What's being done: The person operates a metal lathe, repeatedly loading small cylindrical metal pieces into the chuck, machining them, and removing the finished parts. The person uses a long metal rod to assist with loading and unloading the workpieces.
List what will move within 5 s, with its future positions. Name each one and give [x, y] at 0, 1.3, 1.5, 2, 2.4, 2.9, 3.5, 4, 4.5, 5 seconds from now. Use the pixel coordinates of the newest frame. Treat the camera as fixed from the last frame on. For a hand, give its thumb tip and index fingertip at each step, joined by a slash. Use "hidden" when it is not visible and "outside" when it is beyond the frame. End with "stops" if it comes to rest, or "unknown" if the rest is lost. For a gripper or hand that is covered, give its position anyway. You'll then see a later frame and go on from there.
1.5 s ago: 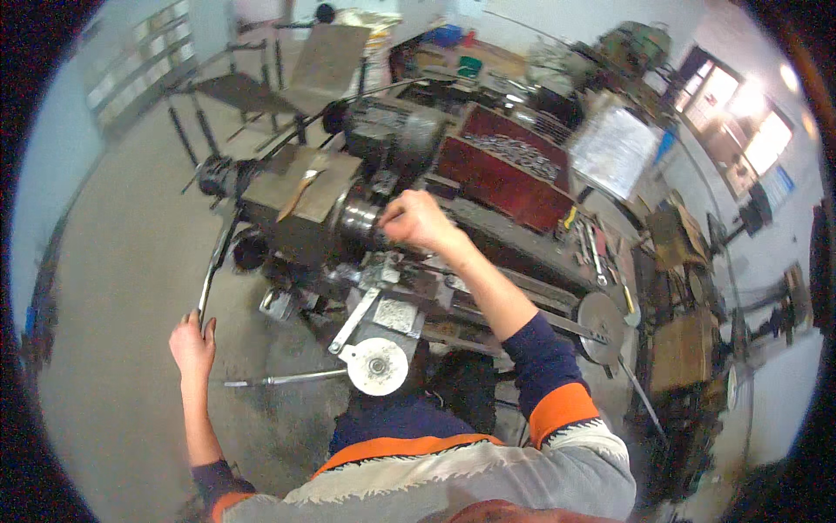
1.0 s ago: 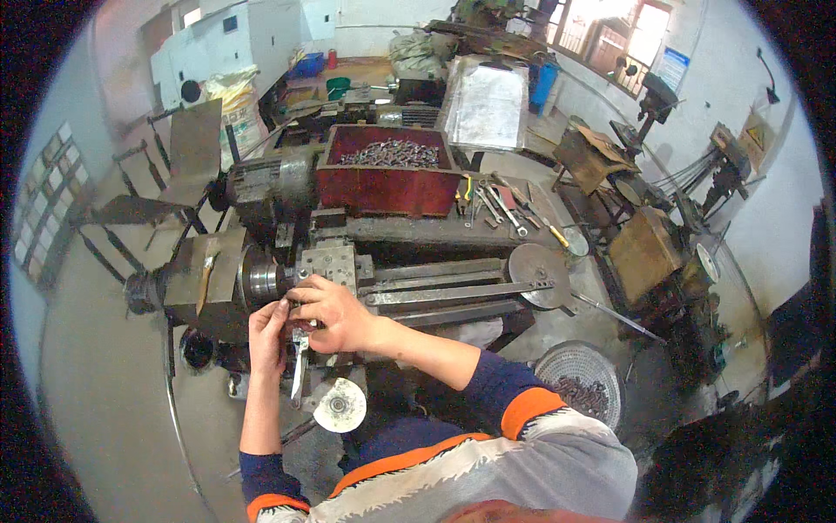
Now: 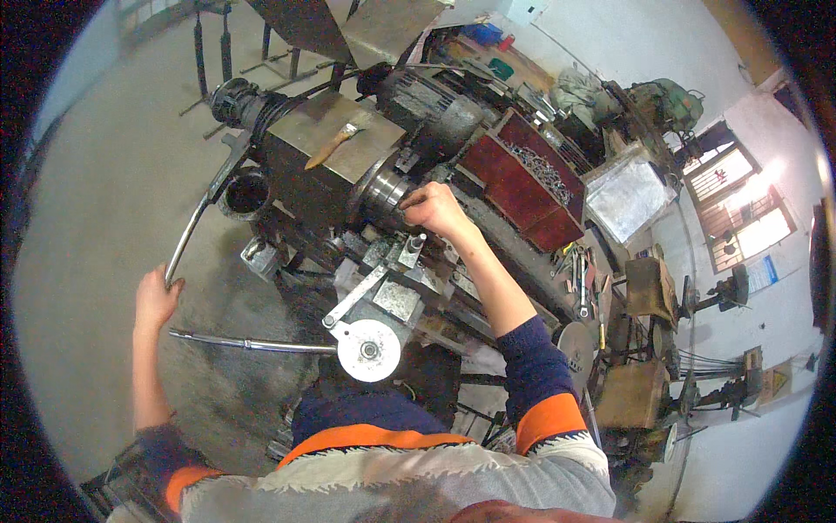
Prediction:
long curved metal clamping lever: [192, 225] [152, 210] stops
chrome feed lever with white disc: [255, 344] [255, 344] [255, 344] [257, 338] [259, 324] [264, 325] [302, 277] [308, 282] [320, 272] [315, 285]
steel feed lever with gray disc: [602, 430] [602, 430] [600, 408] [577, 419] [569, 423] [578, 424] [574, 428] [578, 429] [604, 420] [606, 421]
steel lathe tool carriage: [425, 259] [425, 259] [425, 259] [437, 244] [436, 242] [433, 238] [440, 223] [428, 223] [439, 227] [446, 227]
left hand: [178, 282]/[165, 278] [237, 254]/[239, 244] [201, 279]/[198, 265] [173, 292]/[173, 289] [180, 266]/[179, 258] [179, 270]/[175, 264] [247, 198]/[240, 191] [242, 198]/[235, 192] [235, 202]/[236, 201] [256, 252]/[247, 254]
right hand: [411, 215]/[407, 206] [564, 333]/[562, 321] [586, 390]/[592, 381] [571, 430]/[575, 430] [560, 436]/[565, 438] [571, 428]/[574, 435] [567, 432]/[571, 438] [573, 431]/[577, 436] [583, 410]/[601, 407] [551, 405]/[558, 399]

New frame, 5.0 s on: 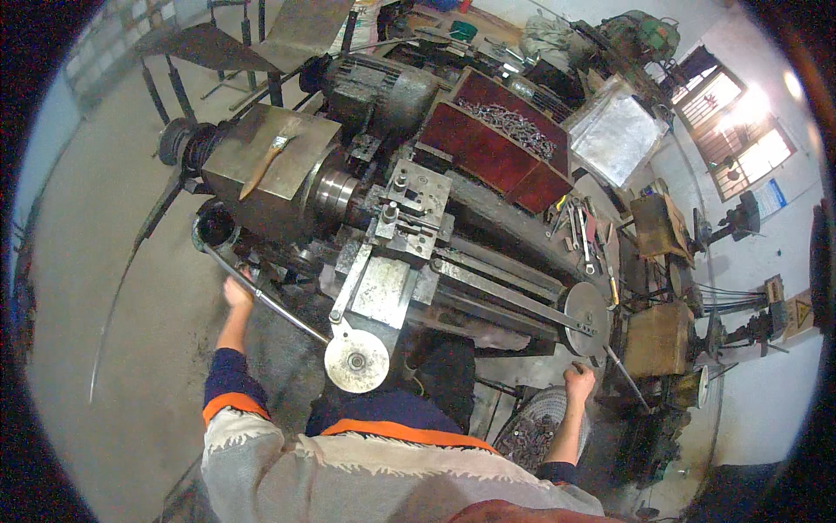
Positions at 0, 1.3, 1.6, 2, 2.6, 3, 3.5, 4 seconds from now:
long curved metal clamping lever: [128, 268] [166, 284] [163, 275] stops
small cylindrical metal piece: hidden [362, 199] [410, 280] [446, 304] hidden hidden hidden hidden
left hand: [242, 273]/[235, 277] [173, 313]/[154, 305] [303, 297]/[303, 274] [449, 326]/[457, 310] [343, 288]/[344, 274] [292, 277]/[292, 264] [271, 265]/[276, 251] [287, 269]/[288, 256]
right hand: [567, 370]/[574, 362] [374, 218]/[370, 201] [427, 331]/[415, 301] [464, 354]/[448, 331] [515, 202]/[516, 173] [556, 356]/[558, 339] [534, 427]/[538, 421] [541, 412]/[548, 401]

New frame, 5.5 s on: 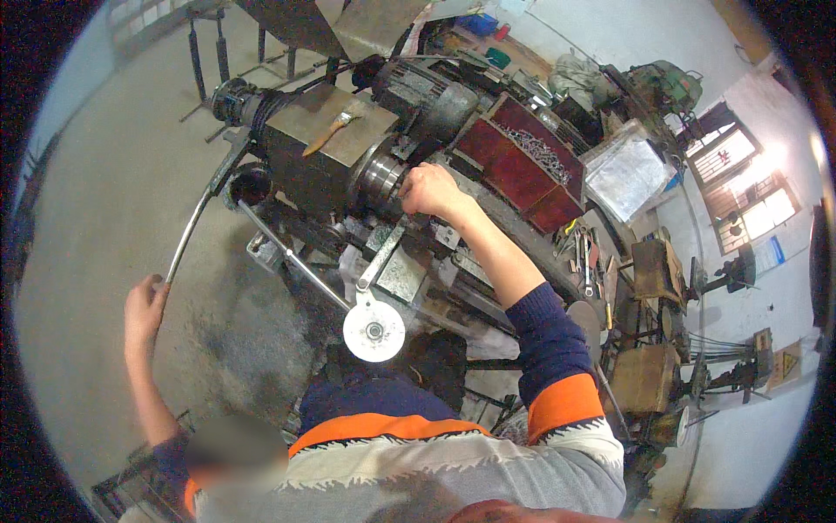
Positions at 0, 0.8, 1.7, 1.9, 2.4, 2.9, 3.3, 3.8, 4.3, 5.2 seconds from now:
long curved metal clamping lever: [189, 230] [178, 223] [157, 210] stops
chrome feed lever with white disc: [293, 258] [293, 258] [293, 258] [293, 258] [291, 262] [295, 268] [294, 267] [282, 262] [259, 318] [256, 324]
steel feed lever with gray disc: [617, 400] [617, 400] [617, 400] [617, 400] [608, 405] [576, 422] [576, 423] [595, 413] [581, 425] [608, 404]
steel lathe tool carriage: [441, 233] [441, 233] [441, 233] [441, 233] [429, 206] [430, 205] [432, 206] [421, 202] [431, 221] [442, 220]
left hand: [165, 286]/[155, 279] [148, 279]/[143, 275] [252, 248]/[255, 238] [242, 244]/[244, 234] [246, 197]/[240, 200] [253, 198]/[243, 193] [251, 199]/[241, 191] [239, 201]/[237, 201] [191, 293]/[184, 290] [184, 305]/[179, 306]
right hand: [412, 202]/[408, 193] [412, 204]/[407, 195] [543, 288]/[541, 267] [577, 335]/[583, 324] [595, 398]/[602, 393] [570, 416]/[576, 419] [569, 418]/[575, 421] [586, 406]/[592, 409] [576, 418]/[580, 423] [600, 396]/[606, 399]

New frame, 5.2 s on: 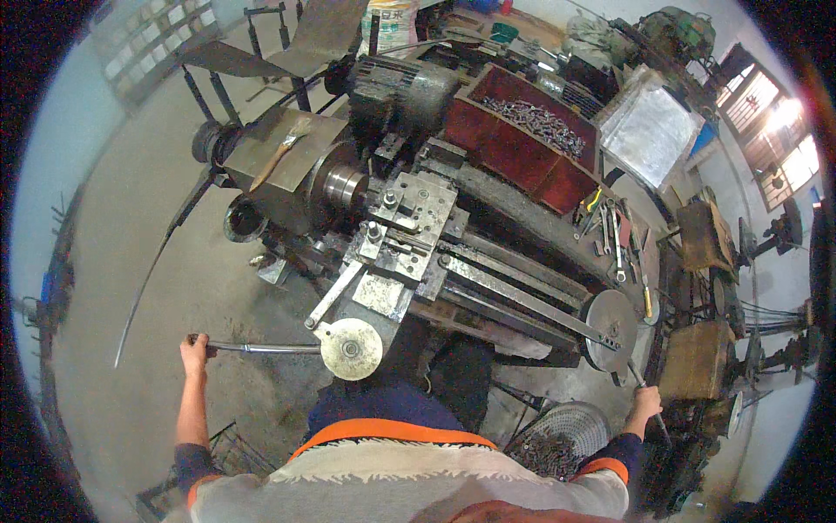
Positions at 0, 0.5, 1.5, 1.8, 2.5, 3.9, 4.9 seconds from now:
long curved metal clamping lever: [157, 258] [157, 258] [155, 260] [180, 275] [188, 252] [188, 264] [156, 253]
small cylindrical metal piece: [366, 195] [366, 195] [369, 185] [362, 192] [324, 224] [365, 196] [364, 194]
left hand: [204, 335]/[201, 335] [265, 268]/[259, 262] [153, 248]/[149, 243] [185, 303]/[174, 314] [310, 203]/[320, 220] [190, 307]/[184, 309] [269, 264]/[270, 258]
right hand: [642, 390]/[649, 393] [600, 409]/[618, 399] [393, 192]/[389, 182] [369, 192]/[378, 187] [341, 257]/[329, 242] [384, 204]/[382, 192] [556, 292]/[559, 274]

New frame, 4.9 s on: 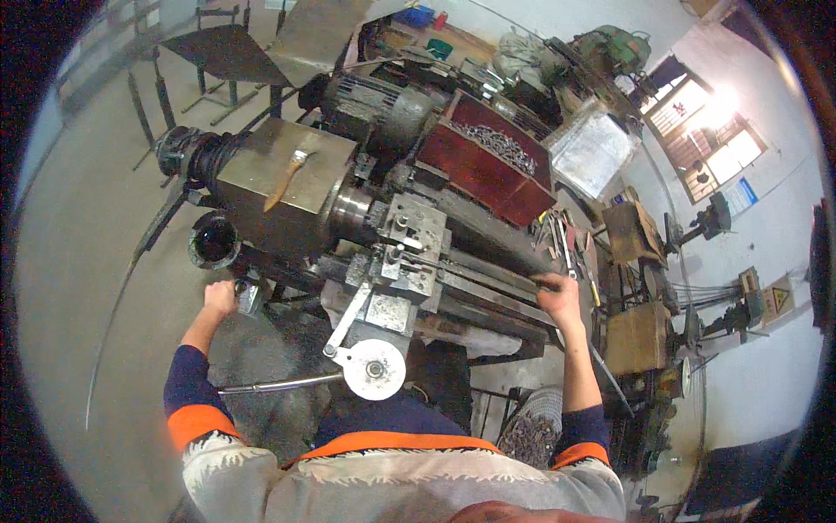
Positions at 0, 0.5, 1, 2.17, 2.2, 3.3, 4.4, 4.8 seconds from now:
chrome feed lever with white disc: [278, 384] [278, 384] [278, 384] [263, 381] [263, 382] [270, 345] [279, 328] [268, 319]
steel feed lever with gray disc: [610, 377] [610, 377] [610, 377] [581, 376] [580, 376] [597, 377] [607, 369] [610, 374]
steel lathe tool carriage: [411, 248] [411, 248] [411, 248] [403, 247] [404, 247] [402, 236] [407, 231] [411, 230]
left hand: [231, 295]/[230, 289] [199, 310]/[196, 298] [159, 351]/[158, 344] [166, 355]/[166, 351] [165, 354]/[165, 349] [195, 287]/[190, 285] [209, 263]/[207, 261] [197, 277]/[193, 272]
right hand: [536, 293]/[536, 278] [523, 450]/[500, 436] [528, 376]/[522, 354] [579, 386]/[583, 385] [577, 385]/[581, 386] [587, 369]/[593, 372] [593, 361]/[600, 362] [577, 373]/[592, 365]

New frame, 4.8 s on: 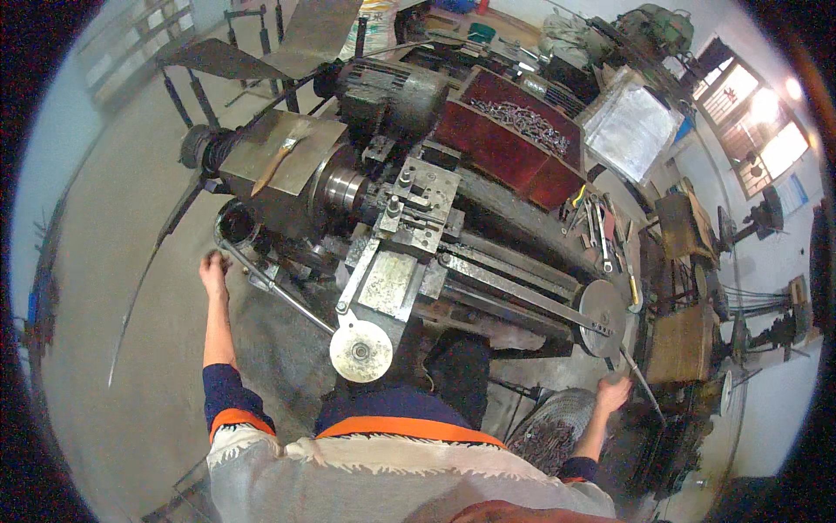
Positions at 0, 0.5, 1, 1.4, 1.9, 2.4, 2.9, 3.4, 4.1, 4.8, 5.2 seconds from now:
long curved metal clamping lever: [148, 265] [148, 265] [148, 265] [148, 261] [183, 274] [188, 255] [189, 257] [194, 245] [193, 238] [191, 231] [205, 247]
small cylindrical metal piece: [364, 195] [364, 195] [364, 195] [355, 199] [365, 202] [464, 253] [486, 248] hidden hidden hidden hidden
small cylindrical metal piece: hidden hidden hidden hidden hidden hidden hidden hidden hidden [552, 419] [566, 406]
left hand: [225, 252]/[223, 248] [270, 269]/[263, 274] [258, 283]/[251, 277] [141, 270]/[133, 271] [193, 304]/[180, 306] [195, 269]/[192, 274] [194, 272]/[191, 275] [193, 266]/[190, 268] [190, 261]/[191, 267] [181, 255]/[175, 258] [186, 276]/[178, 256]
right hand: [611, 381]/[628, 374] [563, 386]/[571, 377] [546, 282]/[547, 260] [368, 213]/[370, 201] [379, 217]/[375, 200] [464, 305]/[455, 266] [492, 289]/[484, 255] [485, 247]/[483, 220] [549, 436]/[556, 431] [548, 424]/[554, 421] [551, 413]/[562, 403]

